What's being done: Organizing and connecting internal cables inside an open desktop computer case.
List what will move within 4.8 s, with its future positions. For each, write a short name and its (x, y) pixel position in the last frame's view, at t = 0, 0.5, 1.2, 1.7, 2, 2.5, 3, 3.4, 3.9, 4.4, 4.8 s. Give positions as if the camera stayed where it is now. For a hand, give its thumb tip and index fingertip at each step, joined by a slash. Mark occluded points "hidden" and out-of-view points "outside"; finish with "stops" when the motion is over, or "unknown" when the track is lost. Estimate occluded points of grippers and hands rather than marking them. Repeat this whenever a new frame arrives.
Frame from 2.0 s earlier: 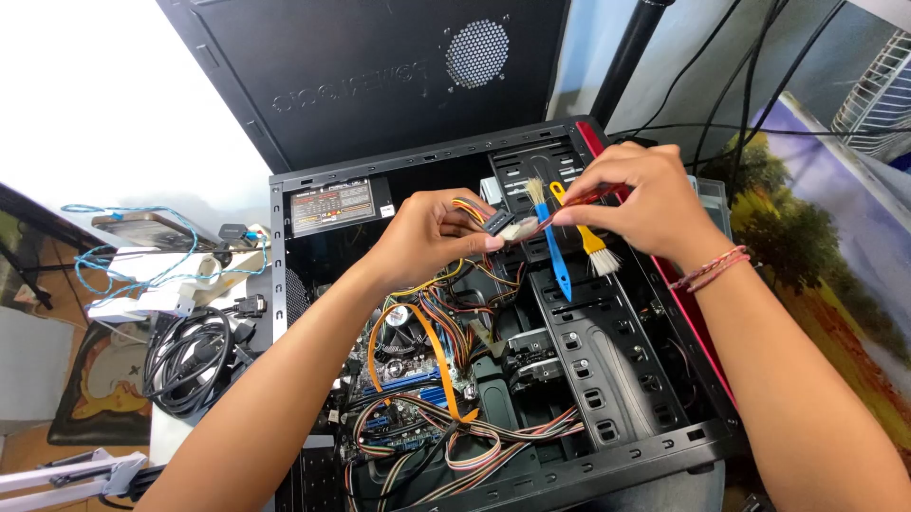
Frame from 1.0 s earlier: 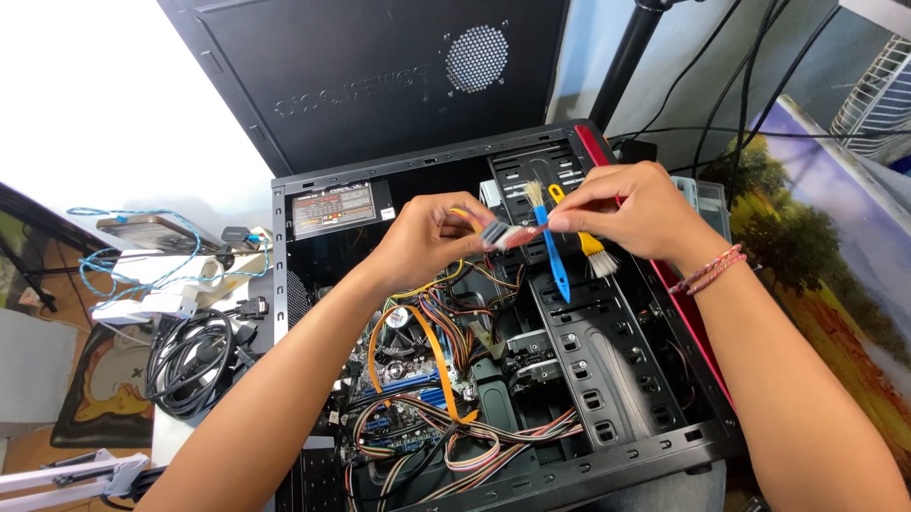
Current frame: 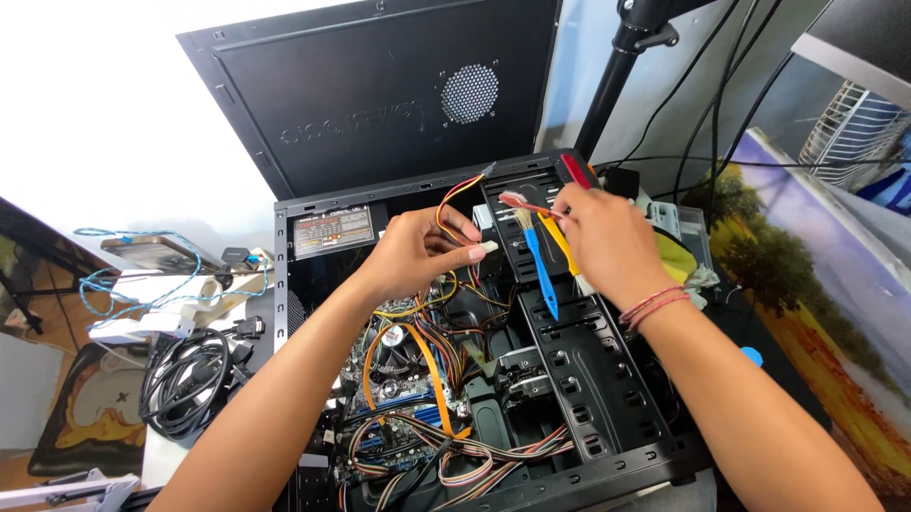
red toothbrush: (551, 213) (547, 224) (527, 214) stops
yellow cleaning brush: (564, 247) (564, 247) (564, 247) (537, 243) (535, 223) (473, 233) (487, 237) (493, 237) (507, 216) (522, 209) (507, 218)
multicolored power cable with connectors: (441, 210) (435, 211) (431, 212) (426, 218) (426, 223) (431, 226) (429, 228) (428, 225) (425, 226) (427, 225) (430, 241)
left hand: (481, 253)/(473, 242) (477, 249)/(468, 235) (477, 250)/(471, 233) (470, 256)/(467, 233) (469, 266)/(476, 232) (473, 267)/(478, 240) (471, 264)/(474, 239) (470, 260)/(476, 234) (471, 256)/(479, 228) stops
right hand: (561, 220)/(564, 213) (551, 236)/(555, 225) (554, 235)/(570, 233) (551, 263)/(570, 264) (551, 239)/(574, 236) (509, 235)/(499, 224) (516, 237)/(501, 227) (519, 237)/(505, 225) (528, 207)/(519, 203) (545, 196)/(529, 193) (550, 199)/(530, 201)

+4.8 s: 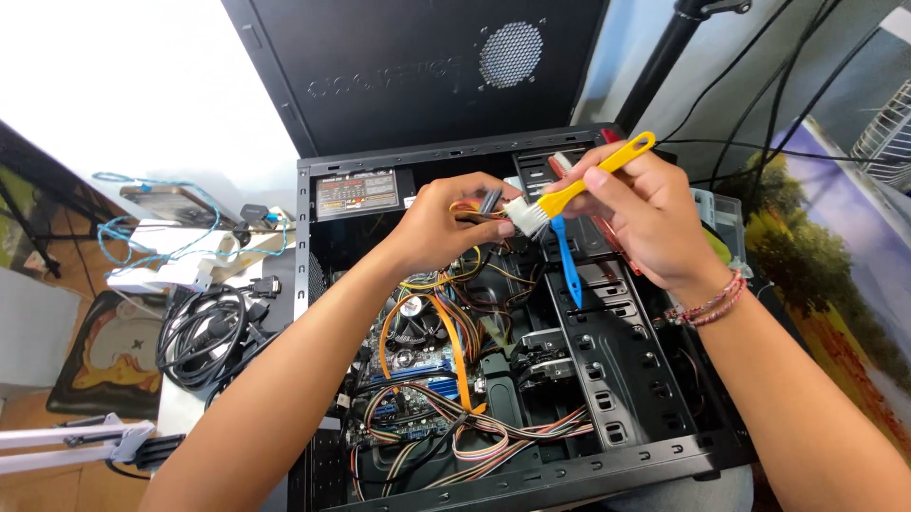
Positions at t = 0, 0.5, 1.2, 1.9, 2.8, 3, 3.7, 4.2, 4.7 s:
yellow cleaning brush: (585, 182) (572, 189) (571, 189) (584, 174) (551, 199) (582, 176) (630, 163) (588, 202) (592, 163)
multicolored power cable with connectors: (460, 210) (464, 192) (472, 199) (474, 202) (488, 214) (489, 212) (491, 212) (509, 220) (506, 217)
left hand: (510, 229)/(517, 200) (507, 233)/(516, 209) (509, 240)/(517, 210) (507, 246)/(521, 203) (513, 263)/(519, 198) (508, 266)/(523, 216) (509, 266)/(528, 218) (527, 239)/(532, 204) (517, 229)/(524, 215)
right hand: (596, 172)/(573, 174) (574, 191)/(557, 183) (570, 193)/(555, 186) (580, 174)/(566, 169) (552, 207)/(531, 190) (576, 179)/(557, 165) (610, 168)/(591, 152) (557, 215)/(558, 199) (594, 201)/(580, 138)

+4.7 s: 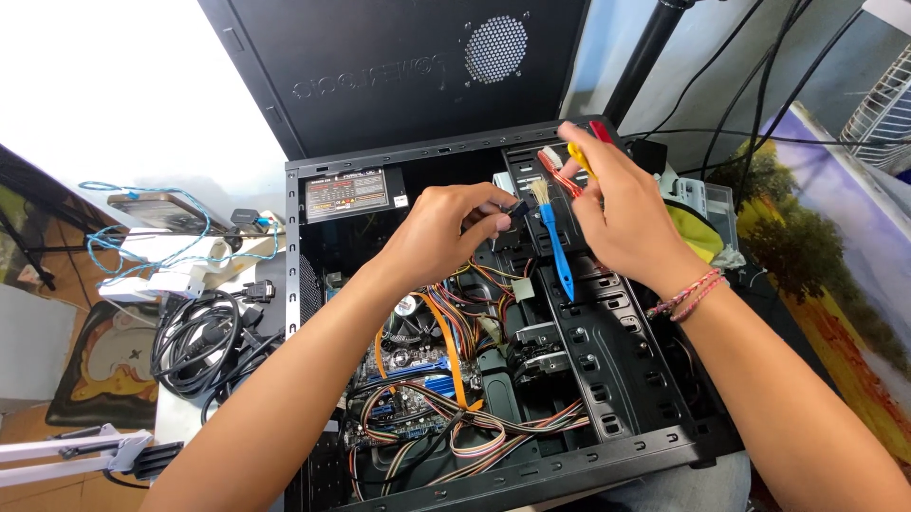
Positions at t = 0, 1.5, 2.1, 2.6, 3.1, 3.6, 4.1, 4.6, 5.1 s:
red toothbrush: (568, 185) (575, 158) (563, 211) (554, 209) (558, 212) (559, 217) (574, 207) (582, 207) (576, 212)
yellow cleaning brush: (578, 155) (566, 225) stops
multicolored power cable with connectors: (495, 212) (497, 224) (496, 235) (493, 231) (495, 232) stops
left hand: (507, 224)/(513, 209) (494, 225)/(497, 233) (506, 225)/(508, 247) (497, 226)/(504, 244) (501, 229)/(506, 249) (488, 233)/(506, 242) (506, 221)/(506, 248) stops
right hand: (582, 193)/(566, 130) (584, 163)/(582, 154) (556, 215)/(565, 205) (552, 211)/(561, 202) (556, 216)/(562, 204) (554, 225)/(563, 211) (563, 214)/(563, 201) (567, 216)/(569, 199) (570, 221)/(573, 200)

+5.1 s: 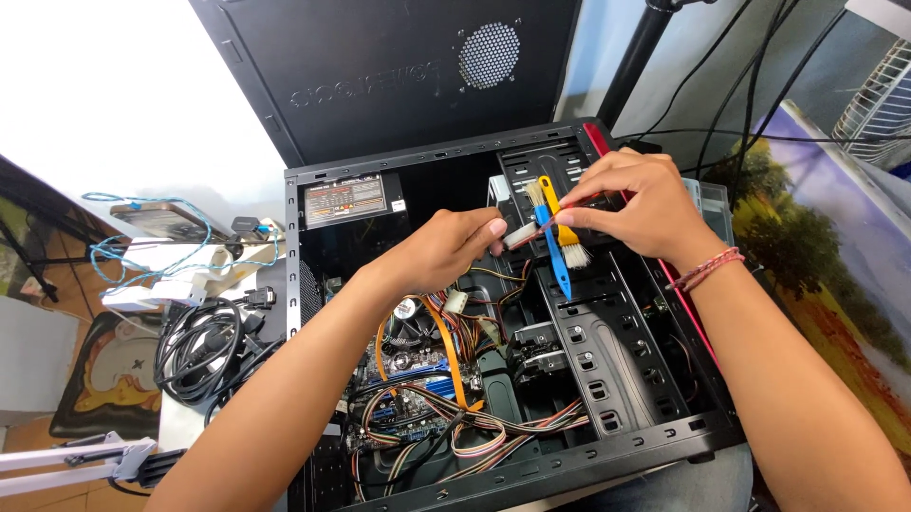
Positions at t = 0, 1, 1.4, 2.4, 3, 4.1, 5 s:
red toothbrush: (569, 212) (567, 215) (573, 199) (567, 205) (572, 203) (578, 189) (566, 182)
multicolored power cable with connectors: (497, 239) (494, 239) (498, 234) (481, 239) (479, 237) (487, 218) (478, 228)
left hand: (503, 219)/(497, 251) (502, 221)/(489, 247) (501, 219)/(504, 244) (504, 250)/(480, 255) (502, 247)/(480, 248) (503, 220)/(481, 243) (501, 239)/(494, 228)
right hand: (565, 223)/(568, 202) (566, 223)/(570, 205) (567, 204)/(573, 193) (560, 213)/(564, 204) (565, 208)/(569, 205) (572, 192)/(578, 192) (575, 194)/(573, 180)

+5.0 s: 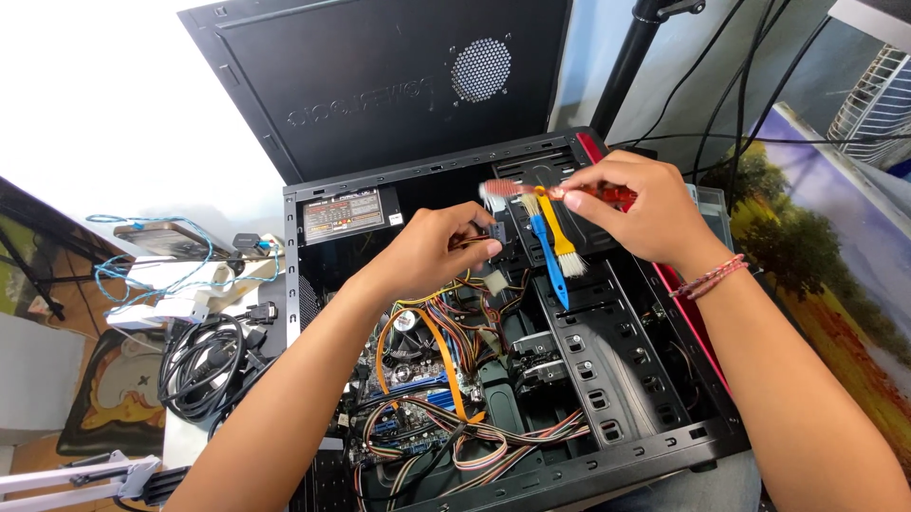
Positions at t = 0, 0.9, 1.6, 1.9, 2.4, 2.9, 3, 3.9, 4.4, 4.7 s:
red toothbrush: (559, 191) (564, 209) (553, 219) (549, 223) (556, 216) (563, 218) (561, 219) (556, 223) stops
left hand: (497, 248)/(490, 237) (493, 248)/(493, 226) (493, 254)/(493, 233) (488, 252)/(490, 229) (490, 254)/(491, 231) (489, 255)/(489, 229) (486, 254)/(489, 228) (486, 254)/(486, 229) (487, 251)/(480, 230) (479, 249)/(472, 232)
right hand: (569, 202)/(566, 189) (567, 216)/(578, 204) (557, 225)/(567, 211) (555, 229)/(565, 216) (561, 222)/(570, 213) (568, 223)/(579, 212) (563, 227)/(573, 216) (558, 230)/(568, 220) (555, 224)/(562, 211) (559, 219)/(566, 207)

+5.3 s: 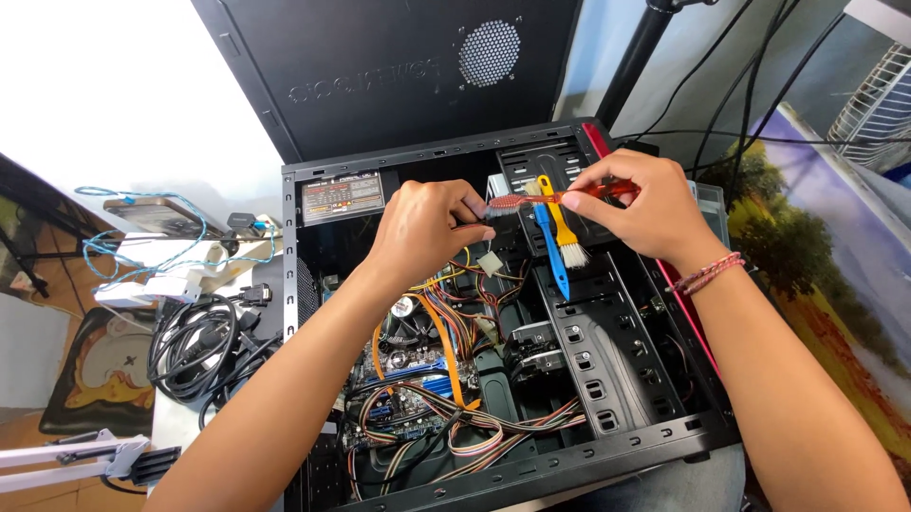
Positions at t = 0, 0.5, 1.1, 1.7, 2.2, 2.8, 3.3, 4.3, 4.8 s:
left hand: (488, 232)/(476, 215) (489, 232)/(479, 216) (485, 225)/(483, 180) (499, 225)/(495, 180) (497, 220)/(488, 197) (497, 226)/(495, 205) (499, 229)/(500, 206) (500, 221)/(511, 213) (498, 219)/(511, 211)

